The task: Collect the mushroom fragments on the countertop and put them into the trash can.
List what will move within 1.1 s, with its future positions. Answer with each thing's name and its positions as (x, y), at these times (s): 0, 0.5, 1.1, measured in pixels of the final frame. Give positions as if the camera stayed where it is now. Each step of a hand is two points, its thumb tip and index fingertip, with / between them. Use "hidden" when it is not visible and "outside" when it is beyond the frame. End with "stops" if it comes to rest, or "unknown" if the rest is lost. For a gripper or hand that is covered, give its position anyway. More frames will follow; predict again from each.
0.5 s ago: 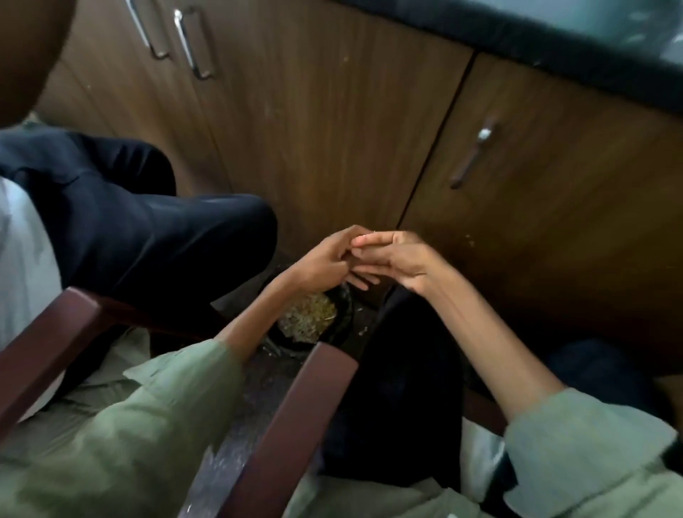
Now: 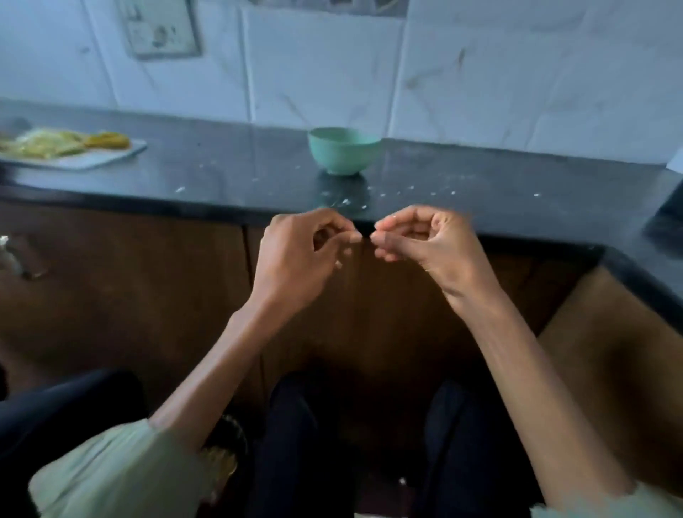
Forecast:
left hand: (356, 234)/(356, 238) (357, 128)/(359, 139) (323, 125)/(327, 120)
right hand: (376, 237)/(382, 229) (400, 137)/(390, 158) (374, 152)/(388, 149)

